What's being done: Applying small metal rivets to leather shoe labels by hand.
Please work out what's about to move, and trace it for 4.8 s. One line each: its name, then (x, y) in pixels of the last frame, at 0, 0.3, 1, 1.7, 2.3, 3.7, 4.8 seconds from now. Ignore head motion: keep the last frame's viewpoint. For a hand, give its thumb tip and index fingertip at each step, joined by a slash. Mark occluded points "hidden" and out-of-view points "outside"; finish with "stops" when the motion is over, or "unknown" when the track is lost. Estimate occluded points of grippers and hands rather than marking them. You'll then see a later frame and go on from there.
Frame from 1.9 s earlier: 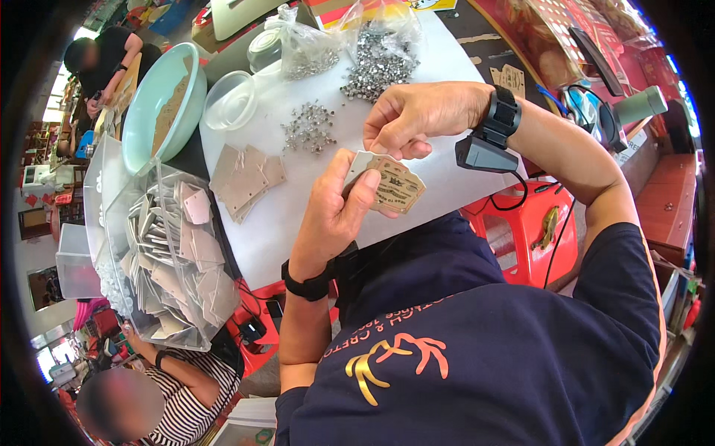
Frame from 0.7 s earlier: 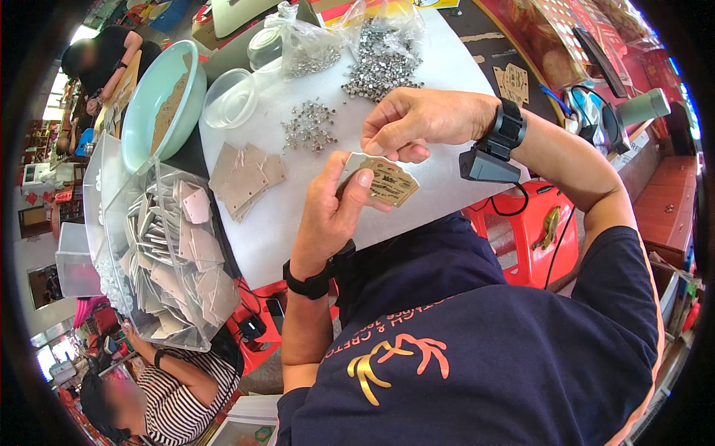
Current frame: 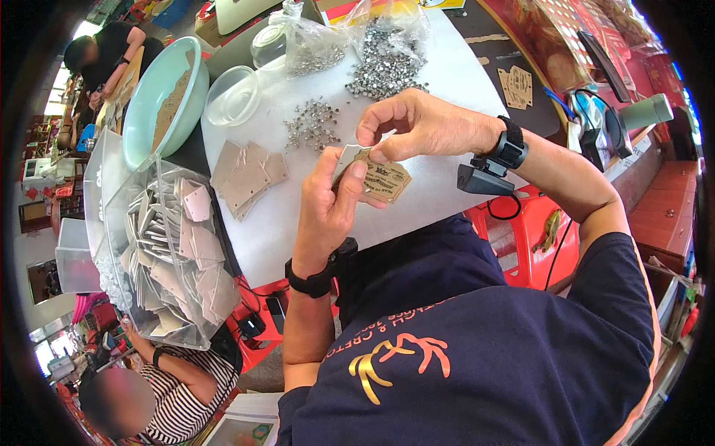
tan printed leather label with pale backing: (375, 176) (375, 177) (369, 165) (357, 154) (352, 172) (368, 178) (380, 172)
small silver rivet cap: hidden hidden hidden hidden hidden (414, 112) (371, 150)
left hand: (359, 162)/(367, 157) (357, 164)/(364, 159) (343, 153)/(344, 144) (325, 140)/(333, 132) (325, 165)/(327, 153) (346, 165)/(347, 158) (367, 159)/(363, 153)
right hand: (380, 159)/(370, 154) (378, 159)/(368, 155) (364, 144)/(359, 146) (365, 140)/(357, 141) (358, 157)/(356, 154) (420, 114)/(420, 121) (384, 155)/(390, 147)

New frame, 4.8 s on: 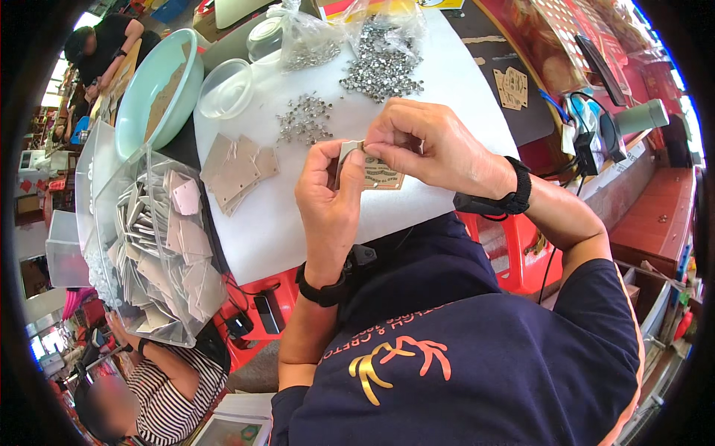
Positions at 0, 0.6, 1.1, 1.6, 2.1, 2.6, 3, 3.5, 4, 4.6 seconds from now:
right hand: (376, 150)/(382, 142) (378, 148)/(382, 142) (377, 149)/(381, 142) (377, 148)/(381, 141) (376, 147)/(380, 140) (373, 145)/(377, 138) (372, 147)/(373, 137) (368, 145)/(369, 135) (378, 156)/(376, 146) (380, 151)/(375, 150)

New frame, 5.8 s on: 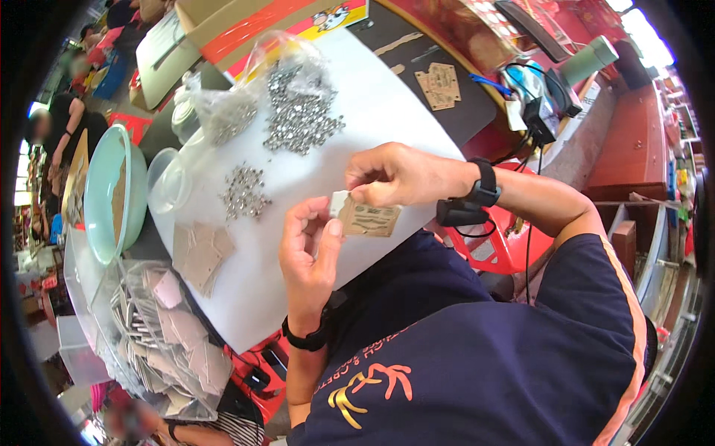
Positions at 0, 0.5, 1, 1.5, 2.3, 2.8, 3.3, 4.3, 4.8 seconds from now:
tan printed leather label with pale backing: (366, 216) (482, 126) (479, 122) (480, 121) (478, 121) (464, 119) (466, 116) (465, 119) (412, 169)
left hand: (334, 223)/(323, 202) (307, 227)/(303, 209) (307, 228)/(301, 212) (312, 227)/(304, 212) (313, 227)/(310, 213) (313, 227)/(311, 216) (315, 228)/(313, 218) (312, 226)/(314, 217) (356, 201)/(351, 178)
right hand: (360, 197)/(355, 193) (474, 108)/(477, 111) (471, 107)/(474, 103) (471, 108)/(472, 101) (471, 106)/(475, 103) (465, 100)/(470, 103) (464, 101)/(465, 96) (482, 125)/(485, 144) (446, 173)/(458, 179)

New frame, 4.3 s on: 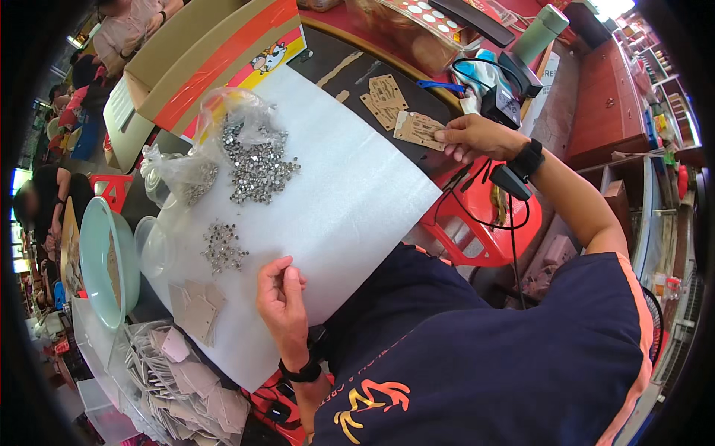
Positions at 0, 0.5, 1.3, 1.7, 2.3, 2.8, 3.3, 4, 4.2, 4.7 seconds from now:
tan printed leather label with pale backing: (420, 130) (364, 204) (329, 265) (333, 270) (342, 268) (331, 263) (319, 261) (308, 264) (291, 257) (262, 282)
small silver rivet cap: hidden (338, 192) hidden hidden hidden hidden hidden (281, 272) (263, 257) (237, 284)
left hand: (290, 271)/(289, 261) (318, 245)/(310, 223) (327, 276)/(300, 281) (333, 287)/(308, 296) (347, 289)/(321, 310) (329, 284)/(311, 294) (312, 275)/(291, 271) (288, 278)/(274, 270) (275, 273)/(277, 251) (252, 288)/(256, 265)
right hand: (437, 133)/(446, 149) (396, 202)/(412, 203) (361, 246)/(355, 230) (360, 237)/(344, 227) (366, 230)/(341, 224) (364, 238)/(344, 230) (350, 249)/(356, 237) (339, 245)/(340, 238) (318, 235)/(328, 242) (274, 256)/(293, 264)

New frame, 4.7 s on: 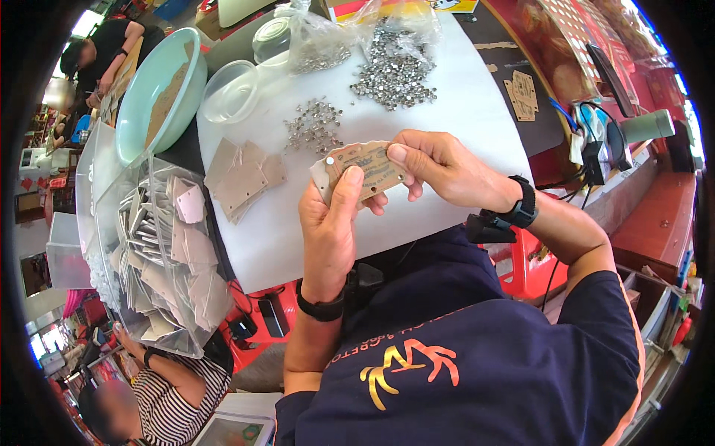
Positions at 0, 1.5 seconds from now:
tan printed leather label with pale backing: (360, 172) (331, 221)
small silver rivet cap: (330, 161) (311, 209)
left hand: (351, 170)/(365, 152) (325, 222)/(337, 209)
right hand: (391, 152)/(394, 174) (345, 140)/(347, 134)

